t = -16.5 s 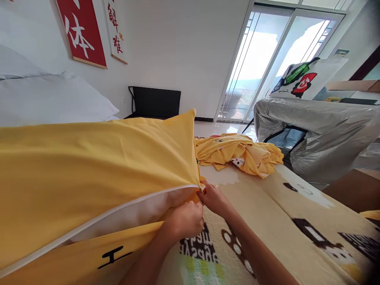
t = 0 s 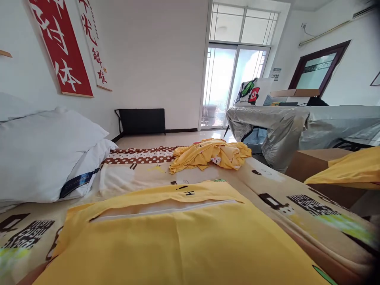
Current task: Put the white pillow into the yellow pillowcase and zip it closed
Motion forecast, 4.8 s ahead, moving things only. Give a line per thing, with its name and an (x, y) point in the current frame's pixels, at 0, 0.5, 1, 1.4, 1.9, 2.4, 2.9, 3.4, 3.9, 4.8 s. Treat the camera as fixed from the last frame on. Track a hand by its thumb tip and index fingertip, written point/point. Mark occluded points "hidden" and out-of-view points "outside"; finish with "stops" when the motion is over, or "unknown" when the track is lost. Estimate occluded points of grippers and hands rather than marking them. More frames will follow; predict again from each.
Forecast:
yellow pillowcase: hidden (147, 220) (152, 206) (147, 202) (148, 198) (155, 182) (157, 180) (154, 182) stops
white pillow: hidden (142, 186) (149, 184) (143, 190) (147, 188) (151, 186) (157, 189) (144, 189) (144, 189) (142, 190)

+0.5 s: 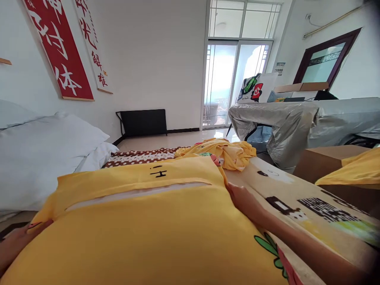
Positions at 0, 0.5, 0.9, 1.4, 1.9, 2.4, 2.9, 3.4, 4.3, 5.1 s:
yellow pillowcase: (145, 230) (150, 215) (145, 210) (144, 206) (153, 189) (155, 187) (152, 189) (153, 185) stops
white pillow: (140, 192) (147, 191) (140, 197) (144, 196) (149, 194) (154, 196) (141, 196) (141, 196) (139, 198) (140, 199)
right hand: (225, 189)/(224, 194) (220, 189)/(214, 188) (226, 194)/(226, 204) (195, 146)/(195, 147) (188, 198)/(183, 181) (208, 177)/(201, 174) (210, 173)/(202, 168) (210, 175)/(204, 169) (210, 174)/(204, 171) (210, 174)/(201, 164)

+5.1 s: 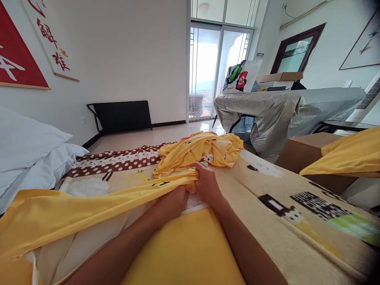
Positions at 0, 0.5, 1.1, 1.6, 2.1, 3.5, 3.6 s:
right hand: (200, 182)/(188, 168) (200, 179)/(192, 175) (200, 181)/(192, 175) (200, 182)/(195, 183) (198, 182)/(188, 177) stops

